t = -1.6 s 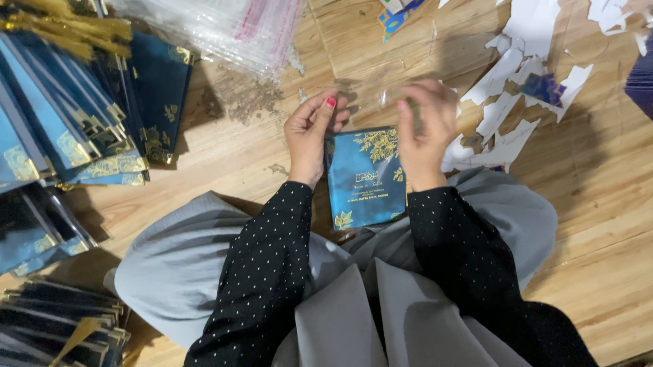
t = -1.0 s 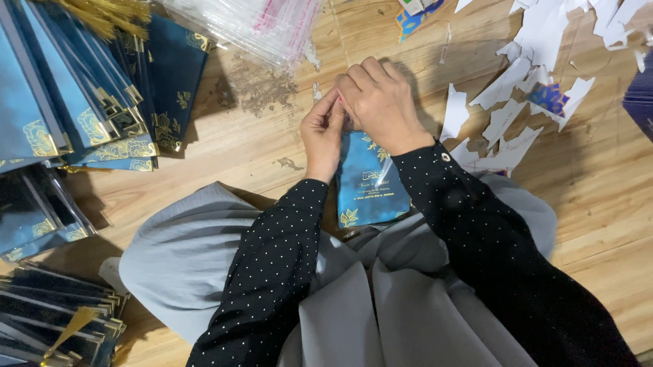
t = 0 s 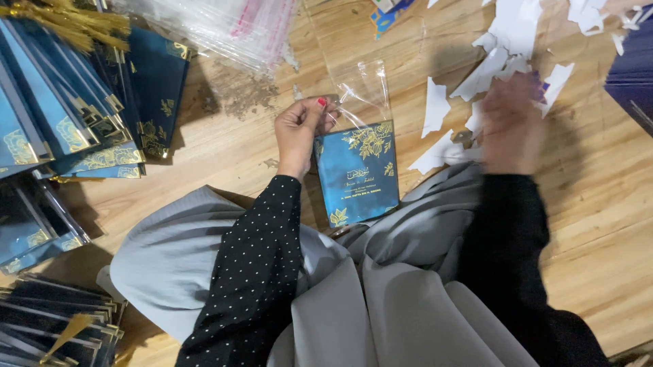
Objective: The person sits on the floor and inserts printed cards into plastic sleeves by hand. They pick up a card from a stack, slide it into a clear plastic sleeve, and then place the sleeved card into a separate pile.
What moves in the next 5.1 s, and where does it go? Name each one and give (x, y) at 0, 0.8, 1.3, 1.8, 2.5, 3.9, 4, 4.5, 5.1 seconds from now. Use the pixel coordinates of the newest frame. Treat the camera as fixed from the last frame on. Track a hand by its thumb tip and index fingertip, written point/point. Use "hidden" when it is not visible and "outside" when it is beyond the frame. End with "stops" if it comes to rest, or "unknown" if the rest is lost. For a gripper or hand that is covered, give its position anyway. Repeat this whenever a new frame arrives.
blue floral card in clear sleeve: (358, 173) (391, 235) (377, 224) (364, 189) (367, 181) (367, 180) (365, 177) (368, 177) (371, 186)
left hand: (321, 104)/(326, 102) (360, 214)/(358, 202) (339, 189)/(335, 171) (322, 136)/(318, 127) (326, 124)/(323, 128) (304, 131)/(307, 137) (319, 142)/(315, 141) (318, 147)/(320, 149) (319, 130)/(323, 133)
right hand: (508, 99)/(513, 79) (437, 197)/(432, 196) (419, 172)/(416, 169) (418, 121)/(416, 121) (421, 113)/(418, 117) (425, 124)/(424, 116) (422, 126)/(423, 116) (420, 125)/(421, 117) (427, 125)/(426, 126)

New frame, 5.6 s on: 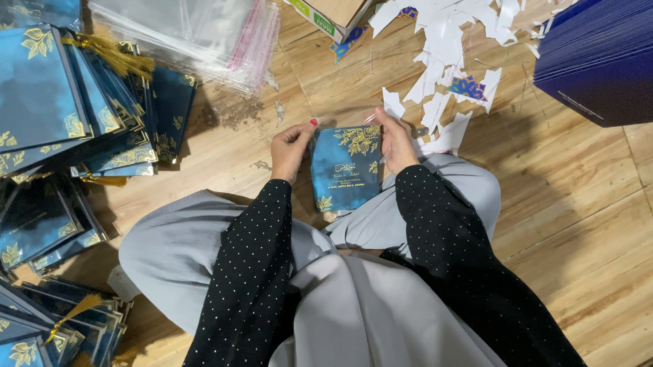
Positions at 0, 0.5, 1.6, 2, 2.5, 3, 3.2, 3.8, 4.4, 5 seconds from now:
blue floral card in clear sleeve: (346, 167) (342, 160) (343, 154) (341, 159) (339, 171) (335, 170) (334, 168) (335, 170) (177, 107) outside
left hand: (313, 125)/(313, 131) (314, 115)/(310, 113) (304, 122)/(304, 119) (304, 150)/(301, 154) (310, 167)/(304, 172) (304, 170)/(303, 174) (304, 182)/(304, 168) (329, 191)/(300, 172) (108, 163)/(110, 141) outside
right hand: (378, 108)/(374, 115) (363, 105)/(365, 105) (380, 117)/(380, 118) (374, 146)/(378, 147) (370, 159)/(375, 164) (382, 162)/(375, 158) (382, 153)/(372, 137) (362, 161)/(366, 153) (381, 142)/(374, 135) (369, 156)/(363, 147)

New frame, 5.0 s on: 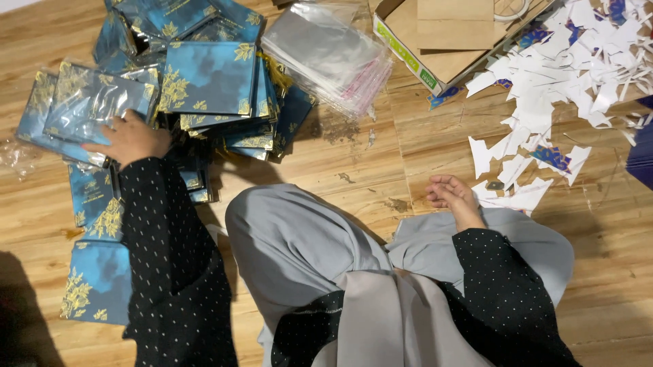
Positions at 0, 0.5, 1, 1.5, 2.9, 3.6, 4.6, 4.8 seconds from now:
blue floral card with gold tassel: (208, 79) (209, 74) (341, 131) (409, 181) (443, 150) (437, 171) stops
clear plastic sleeve: hidden hidden hidden hidden (335, 95) (363, 155) (356, 177) (355, 171)
left hand: (160, 137)/(130, 118) (248, 116)/(243, 87) (315, 67)/(317, 72) (431, 133)/(425, 136) (368, 149)/(369, 143) (406, 213)/(393, 187) (379, 189)/(389, 181) (387, 196)/(391, 187)
right hand: (438, 188)/(433, 179) (418, 194)/(420, 184) (430, 178)/(423, 176) (438, 158)/(439, 154) (470, 144)/(468, 139) (402, 194)/(403, 193) (386, 205)/(397, 179) (384, 209)/(396, 180)

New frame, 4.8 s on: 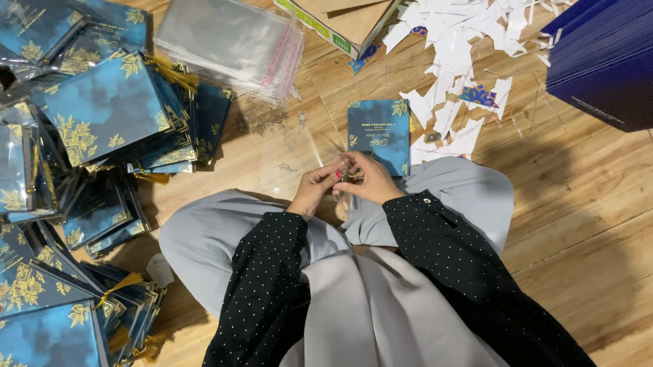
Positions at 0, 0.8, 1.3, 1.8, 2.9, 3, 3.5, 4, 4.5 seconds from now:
blue floral card with gold tassel: (379, 138) (379, 138) (379, 136) (391, 119) (363, 173) (367, 171) (366, 167) (364, 152) (359, 155)
clear plastic sleeve: (301, 158) (310, 137) (306, 138) (278, 109) (322, 110) (319, 110) (324, 105) (317, 92) (320, 91)
left hand: (340, 174)/(343, 165) (338, 180)/(339, 151) (306, 163)/(306, 148) (281, 140)/(276, 143) (308, 133)/(312, 123) (310, 131)/(316, 123) (316, 126)/(324, 120) (321, 132)/(326, 119) (318, 134)/(331, 119)
right hand: (338, 188)/(343, 157) (345, 165)/(343, 166) (388, 156)/(414, 149) (429, 121)/(436, 121) (384, 137)/(397, 148) (382, 134)/(397, 146) (391, 138)/(402, 149) (399, 127)/(412, 140) (399, 138)/(396, 143)

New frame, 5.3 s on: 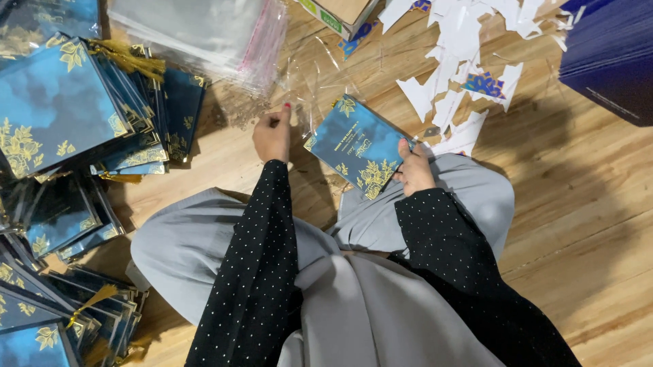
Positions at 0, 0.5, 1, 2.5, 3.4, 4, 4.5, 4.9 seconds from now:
blue floral card with gold tassel: (359, 146) (359, 143) (359, 145) (354, 143) (354, 139) (361, 142) (353, 165) (354, 169)
clear plastic sleeve: (304, 82) (296, 79) (288, 91) (276, 95) (273, 93) (281, 87) (287, 88) (285, 95)
left hand: (288, 106)/(285, 118) (297, 108)/(299, 121) (276, 129)/(294, 126) (285, 138)/(293, 140) (297, 148)/(270, 139) (297, 137)/(291, 132) (294, 135)/(294, 133) (290, 141)/(290, 139)
right hand: (403, 140)/(403, 143) (407, 138)/(402, 144) (403, 138)/(400, 143) (399, 136)/(396, 140) (399, 136)/(396, 139) (405, 138)/(403, 139) (397, 140)/(396, 141) (386, 137)/(391, 138)

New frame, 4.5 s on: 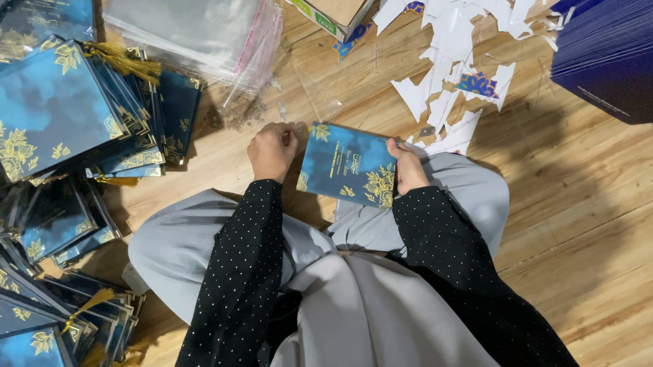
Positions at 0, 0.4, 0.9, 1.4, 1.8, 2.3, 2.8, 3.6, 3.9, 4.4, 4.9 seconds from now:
blue floral card with gold tassel: (349, 165) (350, 170) (347, 162) (345, 160) (342, 159) (341, 155) (334, 151) (335, 147) (334, 145) (331, 147) (327, 154)
clear plastic sleeve: (282, 90) (280, 97) (277, 105) (278, 98) (271, 97) (271, 93) (266, 87) (260, 88) (260, 86) (255, 89) (246, 109)
left hand: (290, 136)/(290, 134) (286, 142)/(286, 140) (285, 151)/(285, 150) (283, 149)/(285, 148) (285, 149)/(285, 146) (285, 146)/(283, 145) (266, 133)/(253, 127) (254, 129)/(257, 133) (265, 129)/(269, 136) (261, 133)/(273, 127) (264, 137)/(271, 137)
right hand: (391, 140)/(390, 141) (380, 137)/(386, 138) (384, 133)/(396, 139) (391, 141)/(387, 146) (384, 145)/(382, 149) (385, 148)/(384, 146) (364, 156)/(368, 154) (369, 154)/(369, 152) (369, 153)/(371, 150) (364, 154)/(366, 150) (360, 155)/(364, 153)

